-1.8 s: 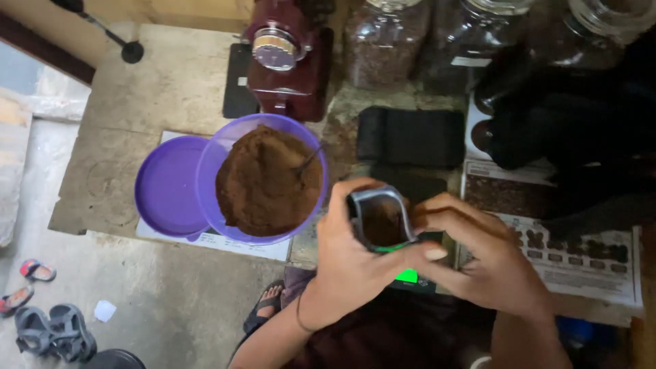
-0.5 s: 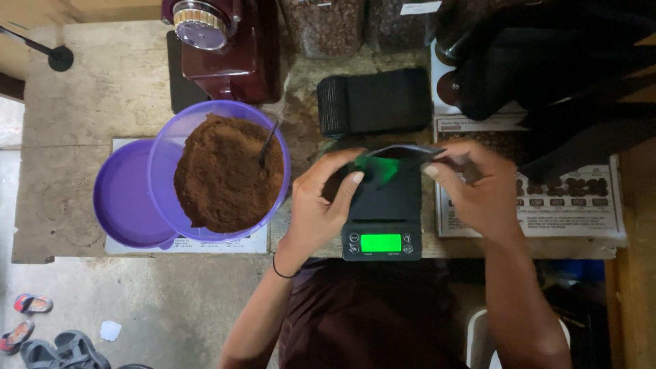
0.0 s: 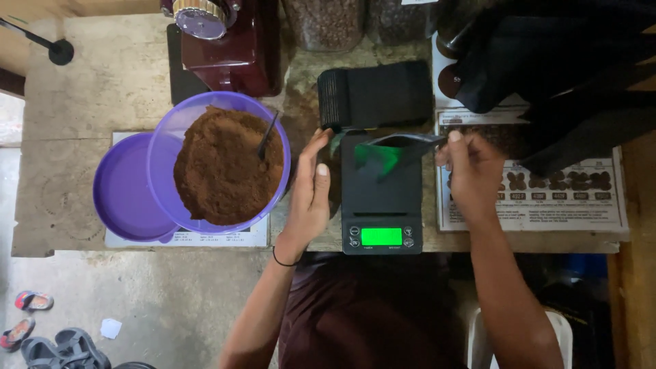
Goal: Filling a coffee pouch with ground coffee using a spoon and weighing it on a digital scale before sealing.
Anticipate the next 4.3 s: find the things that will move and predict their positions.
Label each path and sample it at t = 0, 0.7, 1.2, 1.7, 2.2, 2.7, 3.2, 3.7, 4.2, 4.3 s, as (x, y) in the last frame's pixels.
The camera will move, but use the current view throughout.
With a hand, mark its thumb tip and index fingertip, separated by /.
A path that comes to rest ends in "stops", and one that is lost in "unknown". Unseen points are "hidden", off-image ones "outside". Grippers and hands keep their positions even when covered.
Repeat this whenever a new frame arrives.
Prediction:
black coffee pouch: (395, 153) (398, 148) (397, 149) (370, 186) (242, 268) (174, 259) (176, 243) (175, 238) (167, 245) (166, 250)
dark metal spoon: (266, 135) (266, 135) (266, 135) (266, 135) (266, 135) (258, 140) (260, 133) (231, 176) (255, 149) (260, 155)
left hand: (323, 166)/(328, 136) (320, 161)/(321, 132) (335, 167)/(328, 136) (419, 229)/(353, 136) (282, 285)/(251, 236) (215, 266)/(171, 235) (212, 249)/(165, 228) (209, 239)/(159, 225) (204, 247)/(155, 228) (207, 257)/(160, 231)
right hand: (453, 133)/(446, 158) (458, 134)/(445, 154) (456, 143)/(454, 138) (405, 216)/(399, 204) (298, 143)/(296, 130) (242, 131)/(236, 134) (253, 111)/(253, 118) (218, 161)/(226, 162) (244, 137)/(241, 139) (240, 150)/(242, 156)

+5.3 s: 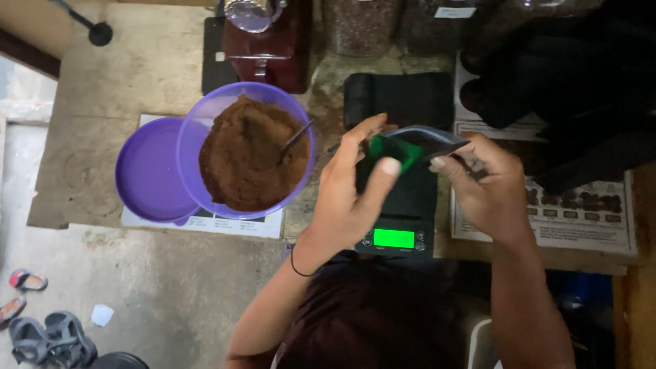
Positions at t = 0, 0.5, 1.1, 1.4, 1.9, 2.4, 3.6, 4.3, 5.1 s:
black coffee pouch: (410, 148) (423, 156) (420, 155) (419, 155) (419, 155) (411, 162) (195, 227) (203, 203) (206, 199)
dark metal spoon: (292, 141) (292, 141) (292, 141) (292, 141) (292, 141) (292, 141) (274, 133) (286, 121) (268, 136)
left hand: (392, 162)/(381, 119) (385, 158)/(392, 156) (360, 156)/(371, 140) (352, 162)/(361, 143) (349, 159)/(352, 138) (452, 202)/(404, 117) (234, 234)/(192, 206) (237, 210)/(188, 197) (239, 206)/(192, 196)
right hand: (435, 160)/(437, 160) (446, 165)/(451, 165) (471, 148)/(459, 155) (477, 143)/(462, 170) (479, 147)/(464, 169) (440, 178)/(433, 173) (274, 117)/(268, 120) (297, 96)/(295, 104) (290, 101)/(286, 108)

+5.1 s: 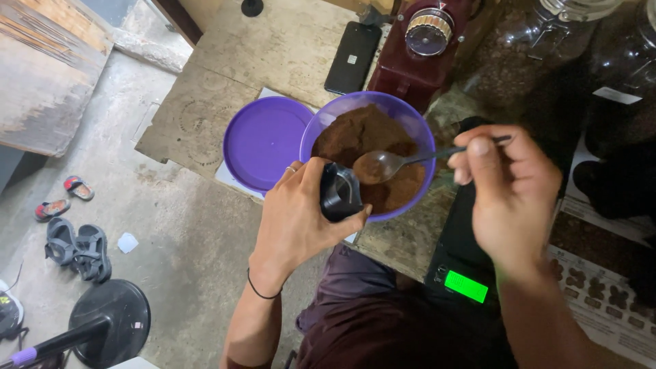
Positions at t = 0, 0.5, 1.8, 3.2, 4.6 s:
black coffee pouch: (339, 192) (339, 191) (338, 191) (337, 212) (544, 221)
dark metal spoon: (420, 157) (427, 135) (405, 147) (403, 156) (403, 156)
left hand: (367, 209)/(327, 185) (367, 209)/(325, 181) (364, 210)/(324, 180) (378, 229)/(340, 191) (512, 214)/(519, 214)
right hand: (478, 139)/(463, 141) (464, 132)/(451, 134) (435, 136)/(424, 137) (433, 158)/(459, 113) (566, 236)/(565, 234)

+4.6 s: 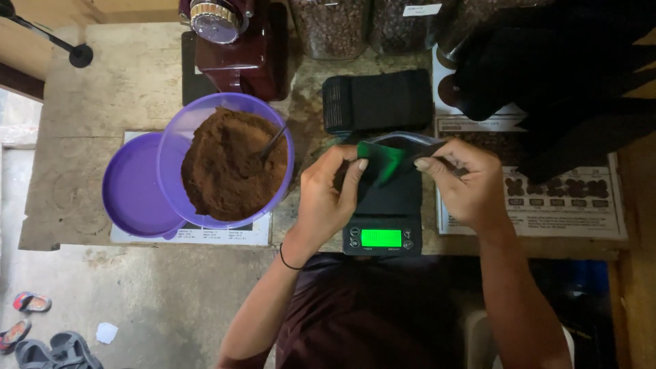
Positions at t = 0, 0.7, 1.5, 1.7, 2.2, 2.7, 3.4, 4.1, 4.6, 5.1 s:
black coffee pouch: (396, 154) (397, 154) (397, 152) (397, 150) (396, 152) (330, 195) (176, 246) (182, 231) (178, 221) (171, 230)
dark metal spoon: (271, 144) (271, 144) (271, 144) (271, 144) (271, 144) (271, 144) (255, 152) (261, 137) (248, 140) (247, 139)
left hand: (361, 161)/(366, 158) (332, 163)/(338, 140) (326, 157)/(330, 137) (326, 158)/(330, 137) (364, 163)/(364, 119) (381, 221)/(317, 148) (213, 259)/(169, 218) (215, 246)/(167, 204) (209, 230)/(159, 202) (209, 236)/(152, 211)
right hand: (423, 158)/(423, 157) (448, 136)/(436, 153) (446, 140)/(436, 158) (444, 142)/(435, 158) (435, 158)/(432, 139) (364, 215)/(357, 220) (243, 144)/(237, 138) (250, 121)/(250, 125) (251, 112)/(255, 119) (247, 131)/(246, 134)

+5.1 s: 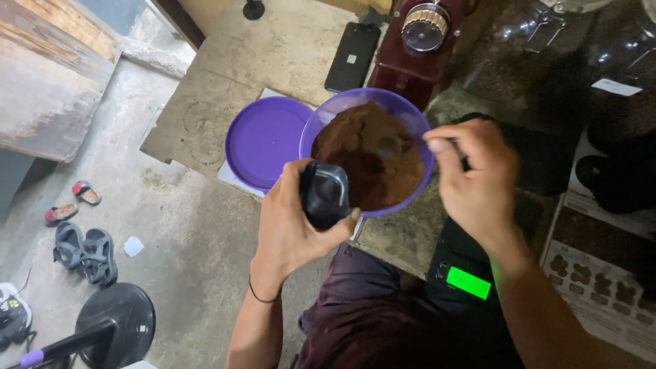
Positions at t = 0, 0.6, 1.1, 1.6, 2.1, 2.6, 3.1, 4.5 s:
black coffee pouch: (325, 195) (423, 207) (553, 207) (544, 215) (525, 210) (522, 207) (544, 216) (343, 187)
dark metal spoon: (410, 141) (420, 155) (420, 155) (420, 155) (420, 155) (420, 155) (420, 155) (391, 158)
left hand: (355, 214)/(315, 172) (478, 249)/(408, 176) (521, 205)/(526, 195) (506, 207)/(510, 202) (472, 186)/(480, 168) (467, 184)/(472, 167) (550, 249)/(531, 165) (368, 206)/(340, 166)
right hand: (434, 137)/(430, 140) (463, 250)/(472, 230) (569, 225)/(570, 221) (560, 227)/(564, 224) (593, 219)/(564, 233) (585, 221)/(560, 232) (575, 236)/(578, 227) (403, 161)/(395, 160)

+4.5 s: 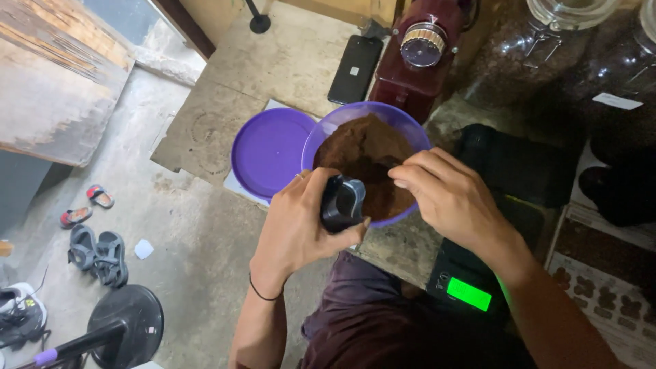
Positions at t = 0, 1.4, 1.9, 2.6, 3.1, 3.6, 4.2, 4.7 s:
black coffee pouch: (342, 203) (340, 198) (354, 201) (341, 199) (351, 207) (449, 220) (542, 227) (545, 230)
dark metal spoon: (390, 175) (412, 151) (379, 198) (426, 159) (408, 159) (424, 164) stops
left hand: (367, 222)/(339, 183) (364, 220)/(334, 183) (366, 219)/(343, 187) (363, 219)/(333, 184) (385, 237)/(345, 183) (503, 266)/(419, 196) (512, 227)/(508, 225) (508, 225)/(509, 222)
right hand: (401, 178)/(393, 177) (436, 161)/(424, 161) (394, 193)/(385, 194) (483, 143)/(465, 150) (412, 162)/(411, 147) (459, 260)/(470, 254) (578, 240)/(577, 242) (570, 241)/(569, 238)

